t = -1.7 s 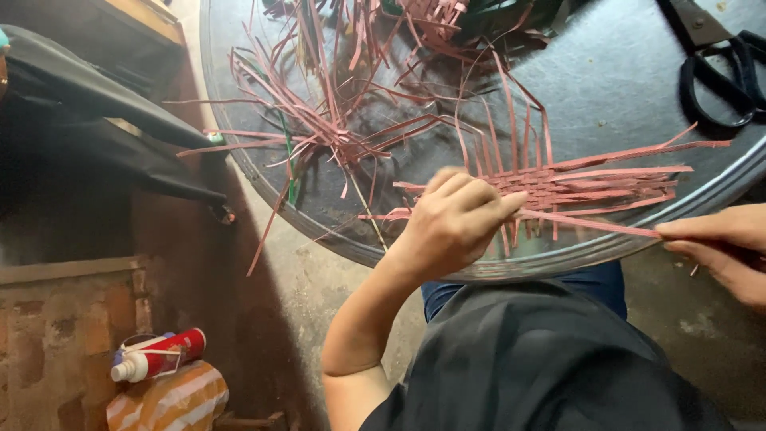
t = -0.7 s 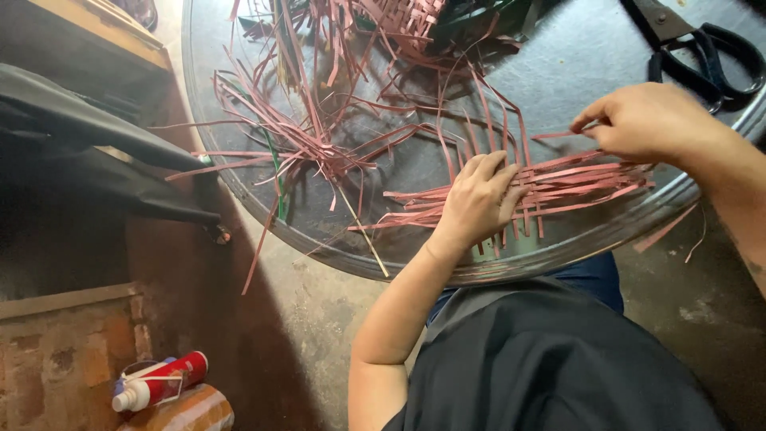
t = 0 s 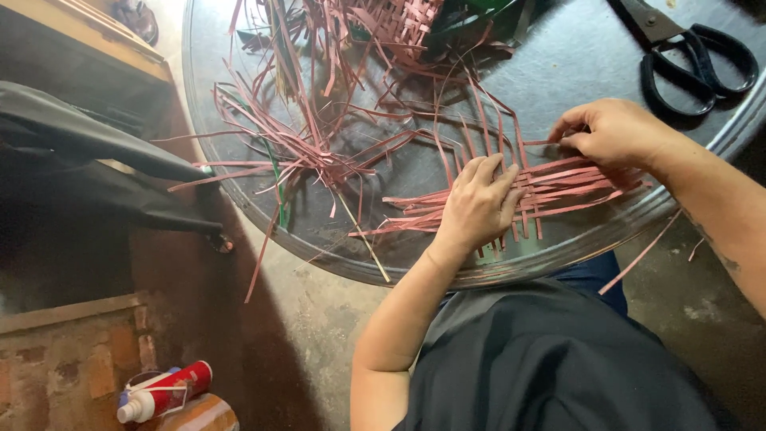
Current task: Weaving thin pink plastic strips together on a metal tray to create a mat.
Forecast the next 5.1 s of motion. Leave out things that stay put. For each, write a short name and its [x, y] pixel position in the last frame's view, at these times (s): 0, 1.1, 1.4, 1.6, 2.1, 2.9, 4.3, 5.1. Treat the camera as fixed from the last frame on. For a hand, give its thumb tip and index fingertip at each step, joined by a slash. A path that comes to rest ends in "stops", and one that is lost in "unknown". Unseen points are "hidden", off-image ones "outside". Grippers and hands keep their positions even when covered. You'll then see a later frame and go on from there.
long pink plastic strip: [592, 139] [587, 143] [589, 139] [588, 140] [590, 141] [594, 142] [577, 144] [572, 145]
left hand: [519, 190]/[514, 167] [523, 192]/[524, 160] [520, 192]/[531, 162] [519, 193]/[531, 163] [521, 193]/[530, 164] [524, 192]/[533, 164] [493, 167]/[496, 148] [495, 165]/[493, 153]
right hand: [570, 142]/[555, 145] [561, 146]/[556, 146] [570, 145]/[544, 143] [572, 144]/[548, 145] [575, 143]/[548, 147] [573, 145]/[553, 148] [542, 147]/[535, 148] [540, 151]/[531, 146]

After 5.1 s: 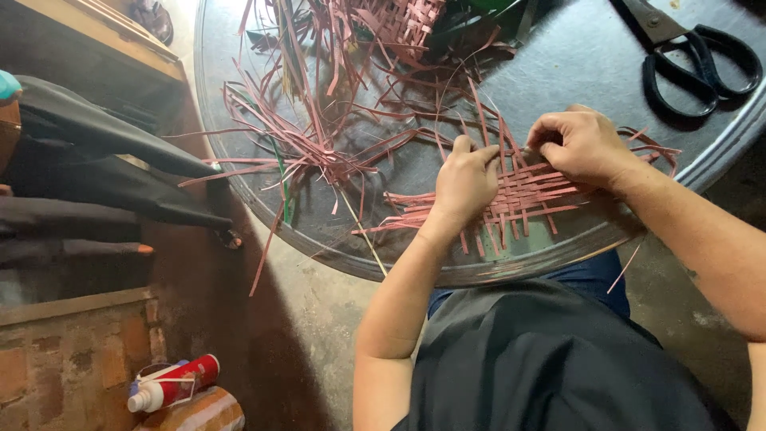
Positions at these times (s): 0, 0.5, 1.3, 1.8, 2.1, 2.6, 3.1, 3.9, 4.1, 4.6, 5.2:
long pink plastic strip: [574, 144] [575, 144] [561, 151] [558, 149] [561, 148] [568, 138] [576, 137] [567, 134] [567, 135] [571, 133] [565, 136]
left hand: [497, 164]/[496, 152] [492, 160]/[490, 151] [486, 173]/[480, 153] [490, 167]/[491, 152] [490, 170]/[491, 156] [479, 159]/[479, 146] [472, 157]/[472, 149] [486, 171]/[485, 164] [490, 175]/[484, 169] [480, 171]/[475, 173] [468, 148]/[471, 147]
right hand: [543, 150]/[534, 145] [531, 141]/[533, 139] [504, 147]/[506, 153] [513, 153]/[510, 145] [511, 156]/[504, 150] [516, 149]/[507, 145] [506, 161]/[498, 162] [512, 157]/[504, 154] [517, 166]/[507, 159] [500, 159]/[496, 155] [501, 161]/[494, 160]

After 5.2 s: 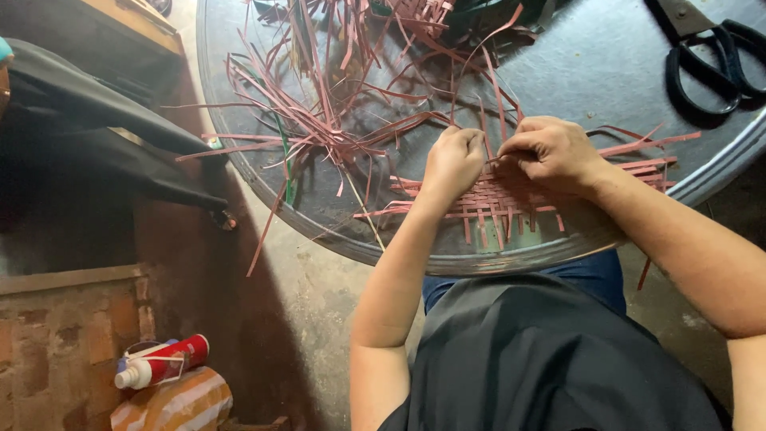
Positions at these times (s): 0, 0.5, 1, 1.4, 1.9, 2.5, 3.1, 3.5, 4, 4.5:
long pink plastic strip: [580, 134] [577, 136] [570, 134] [572, 133] [568, 134] [561, 137] [561, 136] [566, 137] [564, 138] [572, 136]
left hand: [480, 140]/[483, 139] [478, 154]/[483, 144] [468, 160]/[488, 143] [485, 160]/[482, 129] [478, 156]/[471, 130] [468, 152]/[456, 123] [469, 144]/[464, 148] [472, 141]/[472, 141] [469, 154]/[469, 154] [470, 154]/[470, 140]
right hand: [512, 155]/[505, 155] [507, 153]/[507, 150] [503, 151]/[507, 149] [508, 150]/[507, 149] [503, 150]/[496, 146] [497, 156]/[489, 149] [495, 146]/[490, 147] [494, 146]/[490, 146] stops

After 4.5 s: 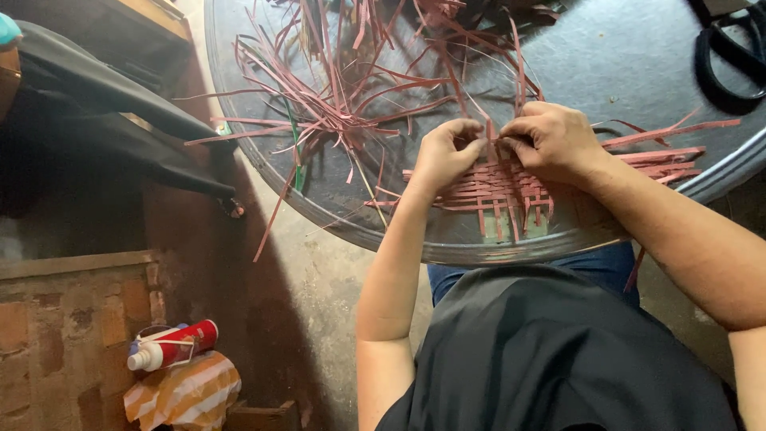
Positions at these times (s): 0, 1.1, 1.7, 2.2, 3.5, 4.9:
long pink plastic strip: [586, 127] [576, 133] [529, 156] [545, 154] [556, 152] [554, 157]
left hand: [480, 146]/[480, 131] [465, 153]/[464, 159] [410, 181]/[408, 186] [402, 173]/[394, 146] [513, 202]/[476, 163] [514, 207]/[479, 168]
right hand: [507, 139]/[507, 137] [487, 163]/[483, 130] [478, 175]/[480, 131] [478, 176]/[480, 131] [513, 152]/[507, 141] [511, 167]/[509, 162]

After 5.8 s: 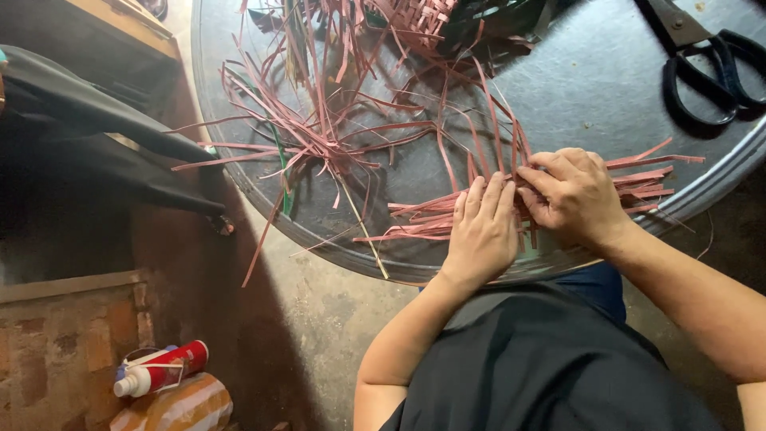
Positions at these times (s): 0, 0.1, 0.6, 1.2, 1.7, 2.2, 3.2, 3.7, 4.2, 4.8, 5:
left hand: [513, 218]/[509, 181] [514, 218]/[509, 181] [514, 224]/[516, 186] [515, 227]/[517, 186] [517, 224]/[511, 182] [508, 222]/[509, 183] [510, 216]/[499, 179] [444, 196]/[445, 196] [435, 207]/[444, 197] [433, 224]/[433, 184] [497, 234]/[485, 198]
right hand: [524, 186]/[521, 166] [523, 187]/[522, 169] [559, 170]/[555, 165] [556, 164]/[555, 164] [563, 169]/[560, 171] [527, 192]/[529, 172] [521, 197]/[522, 173] [520, 200]/[523, 170] stops

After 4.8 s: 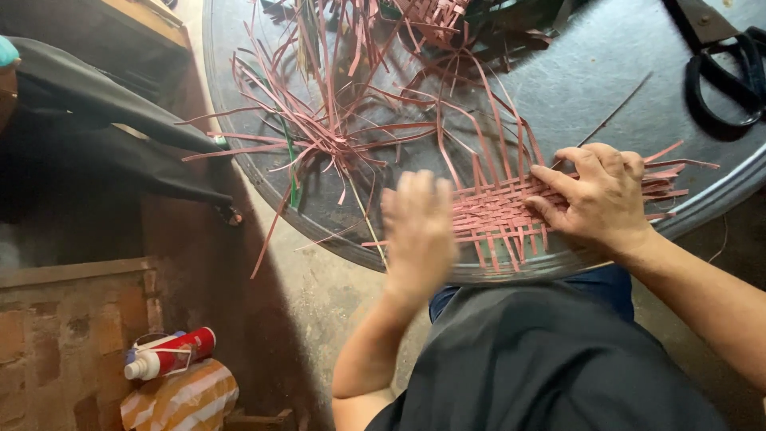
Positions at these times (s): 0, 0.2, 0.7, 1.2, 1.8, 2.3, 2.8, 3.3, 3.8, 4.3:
left hand: [439, 220]/[440, 180] [504, 232]/[493, 195] [511, 215]/[487, 180] [511, 218]/[489, 184] [514, 214]/[510, 178] [543, 226]/[536, 184] [544, 224]/[547, 184] [546, 224]/[543, 183] [532, 225]/[534, 186] [532, 224]/[532, 189]
right hand: [525, 200]/[537, 167] [526, 199]/[536, 166] [525, 201]/[527, 171] [525, 205]/[530, 180] [541, 207]/[549, 159] [564, 171]/[559, 162] [556, 169]/[571, 169] [558, 177]/[554, 176] [569, 234]/[548, 177] [565, 259]/[562, 236]

